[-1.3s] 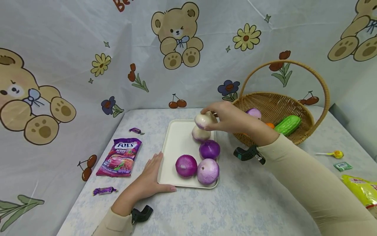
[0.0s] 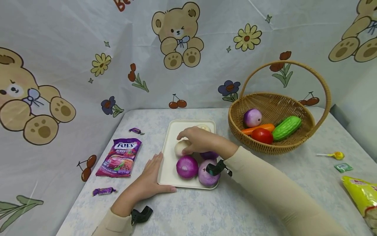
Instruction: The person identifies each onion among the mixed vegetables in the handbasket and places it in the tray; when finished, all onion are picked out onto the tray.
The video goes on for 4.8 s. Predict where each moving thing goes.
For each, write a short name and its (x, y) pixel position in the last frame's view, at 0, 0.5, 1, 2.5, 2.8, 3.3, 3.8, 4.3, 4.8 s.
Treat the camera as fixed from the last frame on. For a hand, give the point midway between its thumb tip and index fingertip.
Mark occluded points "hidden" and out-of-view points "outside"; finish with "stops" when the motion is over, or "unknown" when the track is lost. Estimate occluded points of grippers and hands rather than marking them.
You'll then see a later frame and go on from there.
purple onion: (253, 118) (253, 118) (253, 118) (253, 118) (252, 118) (253, 116) (252, 107) (228, 106) (198, 116)
right hand: (182, 147) (185, 141) (206, 115) (246, 107) (249, 111) (250, 114) (249, 104) (227, 104) (197, 115)

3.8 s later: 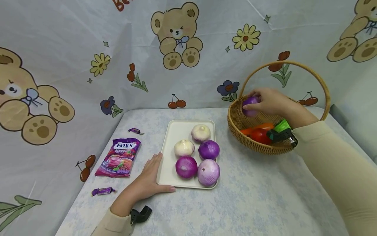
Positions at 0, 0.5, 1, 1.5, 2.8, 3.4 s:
purple onion: (251, 106) (227, 105) (197, 116) (183, 123) (180, 132) (182, 132)
right hand: (248, 104) (226, 103) (196, 114) (181, 122) (180, 130) unknown

